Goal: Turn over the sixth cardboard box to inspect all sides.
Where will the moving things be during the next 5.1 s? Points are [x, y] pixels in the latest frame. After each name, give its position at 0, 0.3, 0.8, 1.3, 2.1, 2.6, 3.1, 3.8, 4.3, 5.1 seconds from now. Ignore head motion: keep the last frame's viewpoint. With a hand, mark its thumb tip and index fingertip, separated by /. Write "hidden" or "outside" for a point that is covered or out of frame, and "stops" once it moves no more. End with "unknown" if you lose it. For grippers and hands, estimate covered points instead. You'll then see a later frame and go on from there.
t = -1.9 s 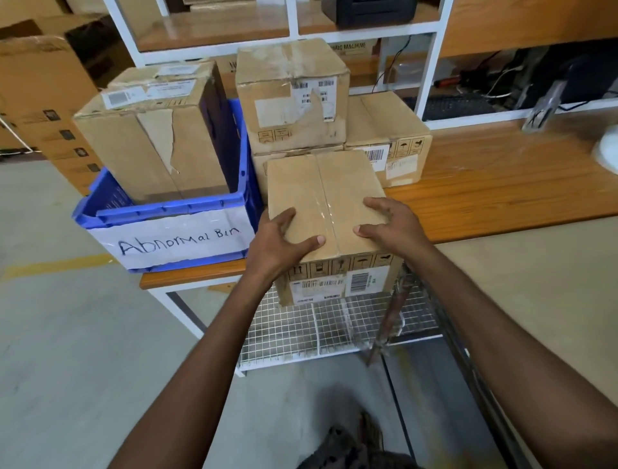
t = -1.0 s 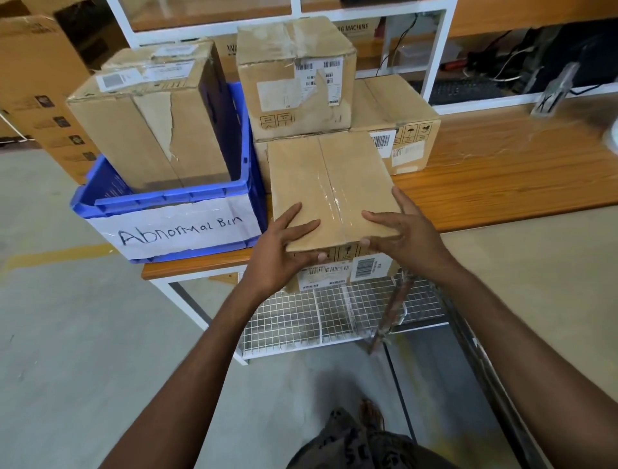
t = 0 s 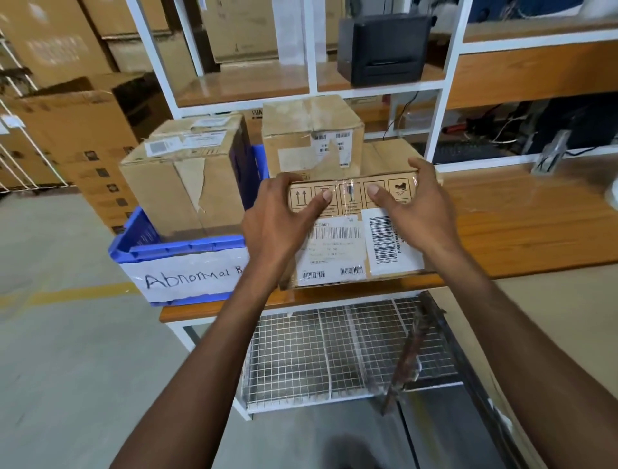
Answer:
brown cardboard box with barcode labels: [353, 229] [353, 227] [356, 233] [341, 220] [348, 239] [350, 266] [345, 237] [334, 234] [333, 234] [345, 238]
left hand: [330, 187]/[301, 176] [333, 209]/[276, 161] [330, 252]/[283, 202] [320, 206]/[271, 186] [341, 226]/[317, 186] [331, 185]/[294, 183] [327, 167]/[291, 158] [320, 210]/[252, 168] [321, 238]/[267, 210] [327, 257]/[285, 234]
right hand: [371, 184]/[410, 156] [364, 195]/[415, 162] [368, 218]/[415, 193] [366, 200]/[406, 178] [372, 228]/[384, 181] [368, 191]/[395, 167] [368, 162]/[396, 149] [349, 203]/[398, 173] [348, 233]/[392, 208] [363, 252]/[404, 222]

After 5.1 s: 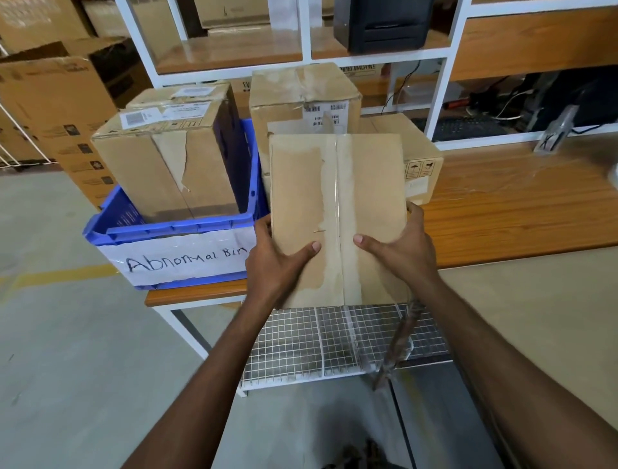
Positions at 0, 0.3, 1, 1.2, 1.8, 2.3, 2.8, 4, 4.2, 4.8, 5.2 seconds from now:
brown cardboard box with barcode labels: [338, 220] [336, 220] [338, 238] [338, 245] [342, 261] [350, 251] [352, 240] [345, 203] [346, 201] [346, 204] [370, 202]
left hand: [319, 242]/[274, 216] [327, 274]/[278, 212] [334, 293]/[270, 234] [339, 306]/[296, 249] [333, 299]/[307, 258] [324, 213]/[262, 188] [336, 251]/[273, 190] [331, 239]/[280, 165] [330, 230]/[279, 166] [319, 196]/[296, 185] [324, 203]/[301, 180]
right hand: [357, 235]/[402, 204] [355, 260]/[400, 210] [357, 282]/[406, 231] [358, 287]/[401, 237] [369, 288]/[383, 244] [372, 209]/[422, 170] [372, 240]/[421, 181] [369, 238]/[402, 157] [369, 229]/[400, 158] [393, 187]/[405, 180] [365, 199]/[405, 120]

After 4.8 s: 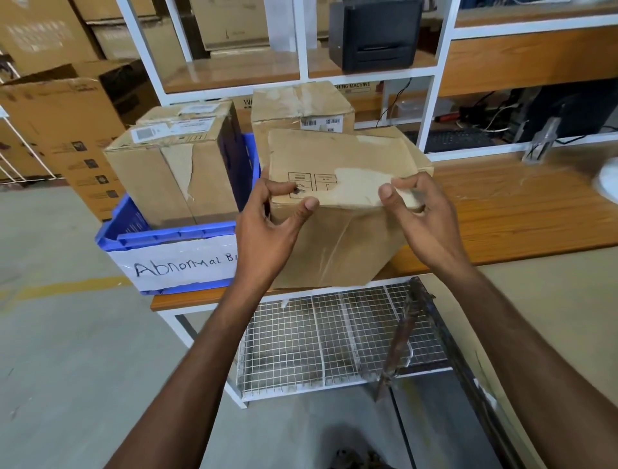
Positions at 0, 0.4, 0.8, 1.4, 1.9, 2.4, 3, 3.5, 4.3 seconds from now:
brown cardboard box with barcode labels: [340, 205] [361, 203] [367, 215] [364, 244] [350, 220] [337, 211] [339, 213] [342, 224] [356, 207]
left hand: [315, 198]/[294, 189] [320, 204]/[298, 184] [269, 186]/[286, 186] [324, 172]/[305, 155] [315, 153]/[299, 135] [313, 171]/[279, 160] [319, 192]/[292, 185] [333, 230]/[300, 198] [348, 266]/[309, 205]
right hand: [381, 189]/[393, 184] [357, 201]/[391, 131] [354, 197]/[385, 155] [387, 167]/[407, 170] [381, 147]/[401, 126] [349, 158]/[373, 149] [353, 191]/[367, 181] [352, 225]/[378, 196] [372, 246]/[402, 195]

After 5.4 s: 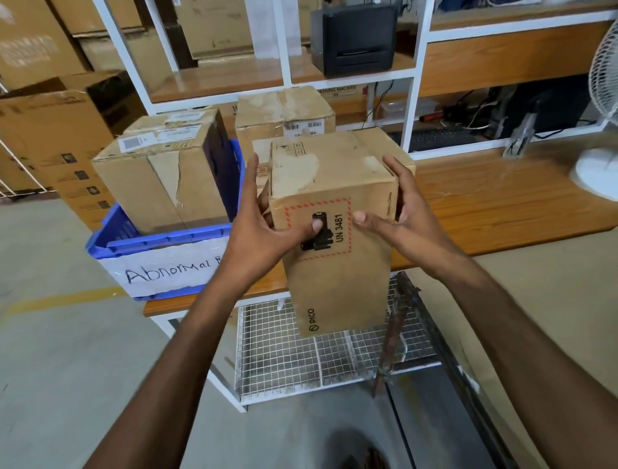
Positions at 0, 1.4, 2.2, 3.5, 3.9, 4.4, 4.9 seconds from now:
brown cardboard box with barcode labels: [335, 230] [330, 239] [324, 229] [318, 235] [318, 230] [321, 211] [329, 190]
left hand: [318, 225]/[263, 162] [311, 230]/[285, 189] [316, 239]/[291, 203] [311, 216]/[289, 188] [307, 213]/[271, 169] [309, 217]/[253, 157] [309, 207]/[271, 167]
right hand: [354, 217]/[382, 157] [334, 220]/[348, 186] [335, 217]/[352, 192] [324, 210]/[342, 181] [332, 200]/[353, 170] [331, 201]/[371, 139] [332, 197]/[358, 162]

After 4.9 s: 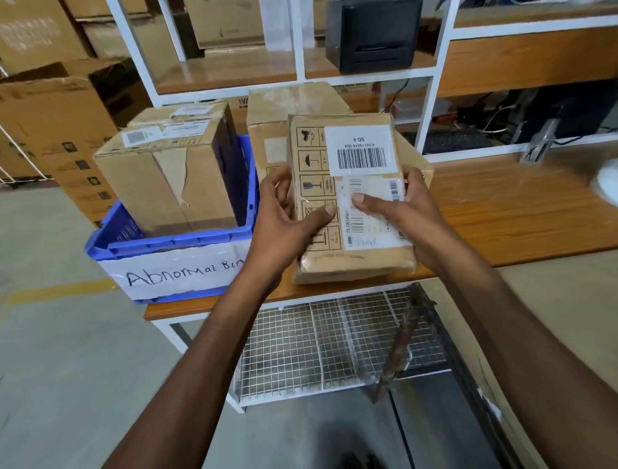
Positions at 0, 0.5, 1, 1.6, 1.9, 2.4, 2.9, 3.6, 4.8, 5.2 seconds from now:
brown cardboard box with barcode labels: [351, 198] [339, 197] [347, 198] [353, 187] [356, 211] [356, 247] [350, 255] [359, 258] [408, 206] [456, 173]
left hand: [330, 217]/[289, 171] [328, 217]/[283, 170] [339, 249]/[309, 176] [350, 246]/[311, 167] [358, 268]/[347, 194] [369, 311]/[346, 261] [355, 304]/[332, 271] [363, 320]/[320, 272] [404, 248]/[366, 205] [453, 242]/[416, 187]
right hand: [355, 206]/[383, 169] [357, 222]/[379, 177] [363, 230]/[386, 170] [375, 254]/[408, 179] [382, 294]/[435, 205] [369, 295]/[416, 254] [381, 288]/[402, 240] [397, 301]/[397, 238] [472, 246]/[496, 201] [488, 244]/[502, 183]

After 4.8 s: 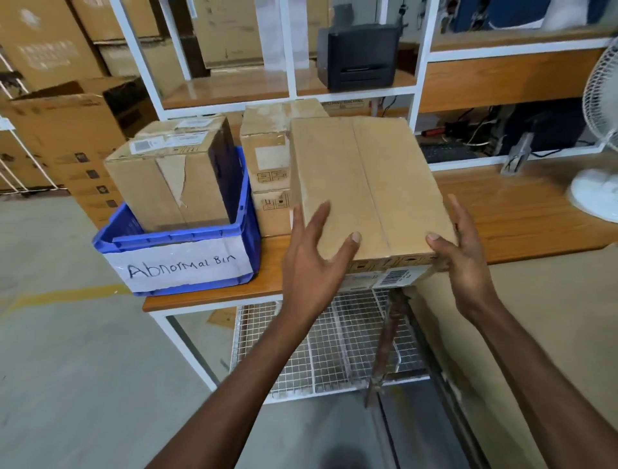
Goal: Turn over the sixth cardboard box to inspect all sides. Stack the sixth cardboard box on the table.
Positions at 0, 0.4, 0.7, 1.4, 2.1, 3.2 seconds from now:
brown cardboard box with barcode labels: [367, 201] [407, 174] [408, 159] [413, 127] [384, 130] [373, 126]
left hand: [359, 234]/[331, 199] [404, 231]/[375, 186] [406, 218]/[380, 173] [409, 165]/[397, 131] [371, 148]/[361, 128] [355, 139]/[348, 117]
right hand: [423, 236]/[445, 198] [435, 234]/[449, 182] [437, 219]/[450, 162] [439, 171]/[450, 126] [403, 157]/[410, 119] [393, 144]/[401, 110]

